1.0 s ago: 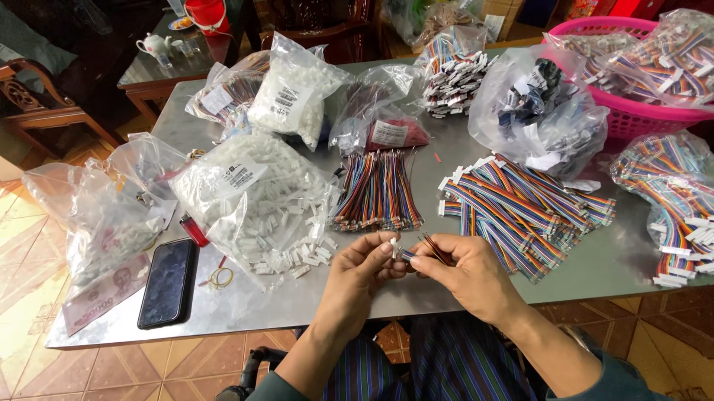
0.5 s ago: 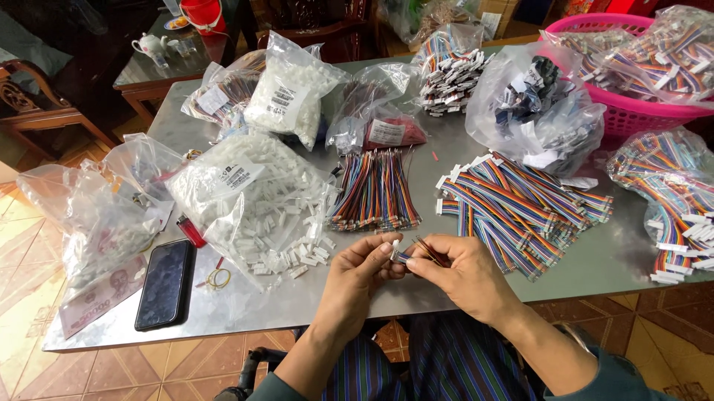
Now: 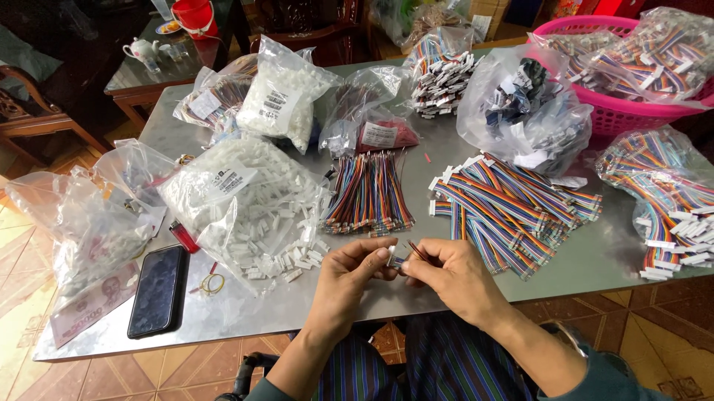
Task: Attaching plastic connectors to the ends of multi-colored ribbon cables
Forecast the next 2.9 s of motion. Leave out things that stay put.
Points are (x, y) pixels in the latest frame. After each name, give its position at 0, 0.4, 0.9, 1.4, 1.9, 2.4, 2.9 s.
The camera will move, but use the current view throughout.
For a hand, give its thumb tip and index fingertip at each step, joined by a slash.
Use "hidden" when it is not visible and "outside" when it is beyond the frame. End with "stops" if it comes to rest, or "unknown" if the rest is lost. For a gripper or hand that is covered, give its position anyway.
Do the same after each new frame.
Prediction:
left hand: (387, 253)/(395, 243) (389, 264)/(394, 245) (391, 262)/(394, 246) (387, 261)/(393, 246) (389, 262)/(395, 246) (392, 254)/(391, 271) (391, 255)/(386, 276)

